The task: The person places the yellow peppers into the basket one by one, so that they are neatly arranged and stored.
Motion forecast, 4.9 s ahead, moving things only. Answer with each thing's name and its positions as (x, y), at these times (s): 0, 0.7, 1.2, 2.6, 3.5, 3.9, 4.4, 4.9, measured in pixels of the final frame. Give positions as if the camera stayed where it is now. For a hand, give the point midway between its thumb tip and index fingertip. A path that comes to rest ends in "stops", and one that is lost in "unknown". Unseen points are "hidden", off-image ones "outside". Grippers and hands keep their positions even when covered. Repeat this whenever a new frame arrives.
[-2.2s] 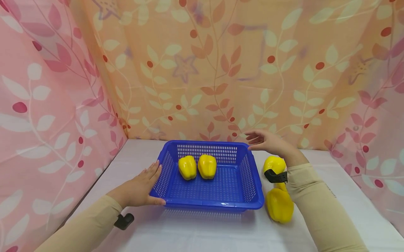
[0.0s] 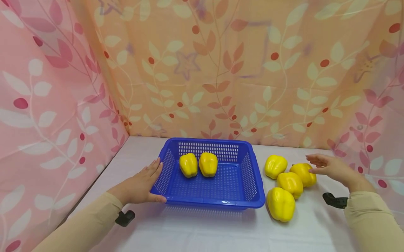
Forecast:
yellow bell pepper: (304, 175) (304, 175) (304, 175) (306, 174) (307, 161) (298, 155) (283, 150) (268, 148)
right hand: (308, 164) (305, 171) (307, 174) (308, 175) (312, 161) (304, 154) (287, 149) (271, 147)

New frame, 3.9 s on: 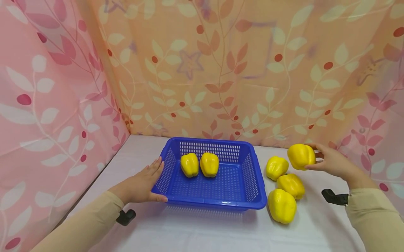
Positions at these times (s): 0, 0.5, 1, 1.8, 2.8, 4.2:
yellow bell pepper: (301, 157) (286, 151) (271, 149) (243, 150) (231, 156) (226, 165)
right hand: (306, 156) (289, 151) (273, 148) (244, 150) (232, 157) (226, 165)

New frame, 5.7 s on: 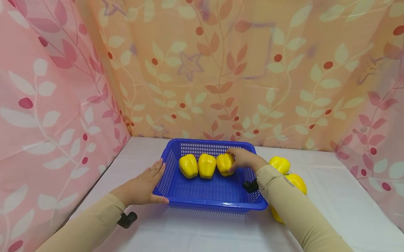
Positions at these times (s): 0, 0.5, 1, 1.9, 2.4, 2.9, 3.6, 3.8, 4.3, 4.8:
right hand: (226, 163) (228, 162) (231, 157) (243, 147) (257, 144) (270, 149) (291, 164) (293, 169) (294, 178) (294, 183)

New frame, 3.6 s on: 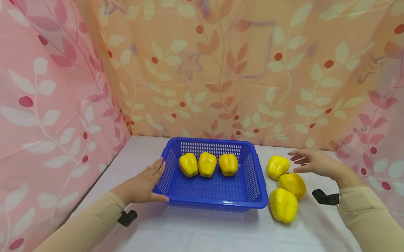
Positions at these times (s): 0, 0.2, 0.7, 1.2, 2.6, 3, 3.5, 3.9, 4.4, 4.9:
yellow bell pepper: (292, 185) (292, 185) (292, 185) (293, 186) (292, 185) (295, 185) (296, 178) (293, 170) (283, 162) (267, 157)
right hand: (291, 163) (293, 168) (294, 177) (294, 182) (294, 186) (297, 184) (299, 174) (297, 167) (288, 159) (271, 153)

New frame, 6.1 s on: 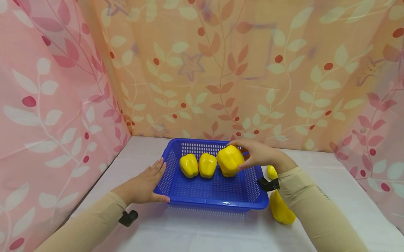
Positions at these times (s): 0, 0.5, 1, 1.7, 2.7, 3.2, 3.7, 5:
yellow bell pepper: (230, 159) (216, 165) (206, 171) (199, 178) (197, 186) stops
right hand: (231, 158) (216, 164) (205, 171) (198, 178) (194, 186) (196, 187) (194, 183) (199, 169)

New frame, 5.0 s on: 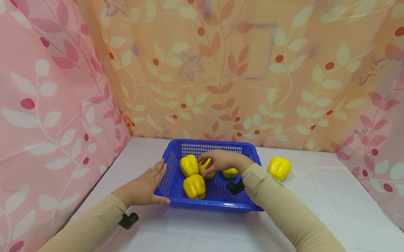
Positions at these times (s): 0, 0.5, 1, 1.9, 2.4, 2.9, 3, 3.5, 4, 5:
yellow bell pepper: (286, 210) (286, 210) (286, 210) (286, 210) (286, 210) (286, 210) (286, 210) (286, 210) (287, 206) (285, 196)
right hand: (199, 170) (211, 161) (228, 154) (262, 156) (277, 169) (285, 185) (285, 188) (284, 198) (282, 198) (286, 187)

